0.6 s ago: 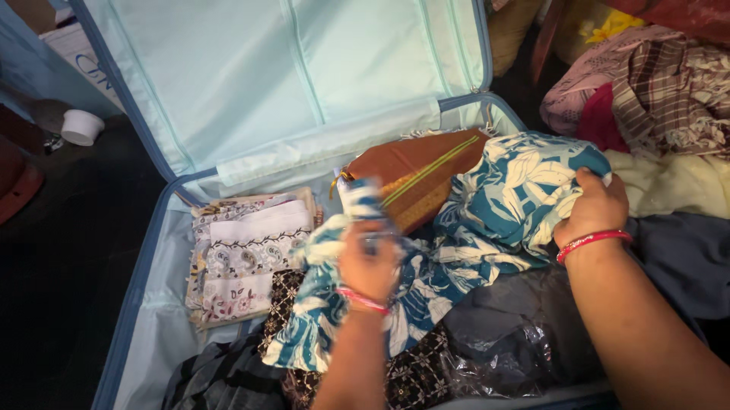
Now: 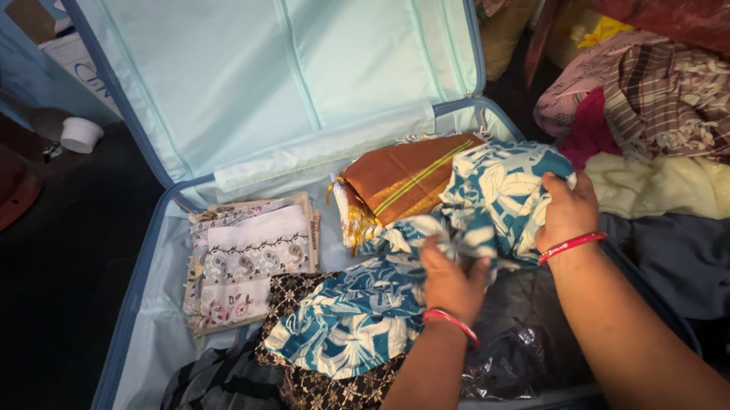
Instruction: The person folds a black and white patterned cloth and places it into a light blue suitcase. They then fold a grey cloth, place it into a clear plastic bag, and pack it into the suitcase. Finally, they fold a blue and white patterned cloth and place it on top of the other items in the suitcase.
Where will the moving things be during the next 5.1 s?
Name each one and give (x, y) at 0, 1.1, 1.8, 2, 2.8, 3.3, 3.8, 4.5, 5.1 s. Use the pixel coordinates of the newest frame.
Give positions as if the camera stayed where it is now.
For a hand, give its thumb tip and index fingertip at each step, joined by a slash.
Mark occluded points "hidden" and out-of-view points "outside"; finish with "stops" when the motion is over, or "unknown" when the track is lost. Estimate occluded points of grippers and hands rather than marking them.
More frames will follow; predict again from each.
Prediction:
blue and white floral cloth: (439, 245) (444, 245) (404, 265) (366, 284) (371, 295) (376, 299) (377, 303) (373, 281) (379, 278)
left hand: (488, 262)/(442, 234) (477, 272)/(460, 259) (363, 249)/(355, 253) (313, 267)/(302, 274) (333, 264)/(323, 242) (366, 205)/(362, 207) (368, 216)/(348, 210) (373, 319)/(364, 287) (329, 293)/(359, 284)
right hand: (549, 176)/(557, 169) (573, 171)/(580, 162) (396, 321)/(380, 298) (414, 267)/(417, 248) (436, 296)/(415, 241) (435, 323)/(392, 277) (429, 324)/(393, 286) (438, 254)/(428, 234) (435, 257)/(416, 253)

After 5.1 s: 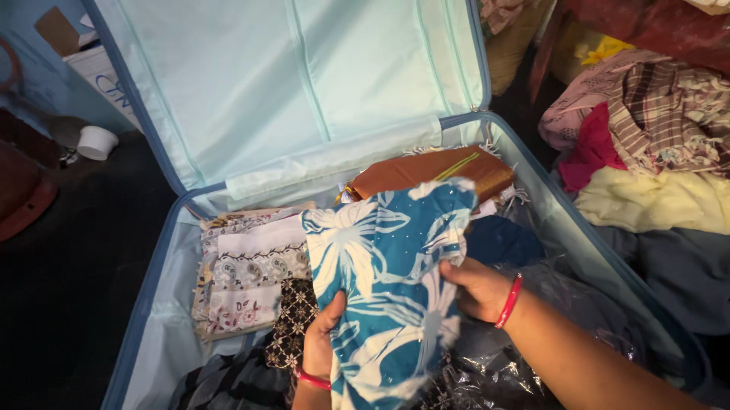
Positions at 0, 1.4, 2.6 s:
blue and white floral cloth: (388, 285) (473, 235) (463, 239)
left hand: (339, 299)/(368, 291) (349, 286)/(382, 289) (459, 291)/(445, 264)
right hand: (443, 264)/(423, 261) (484, 224)/(492, 229) (471, 262)/(507, 219)

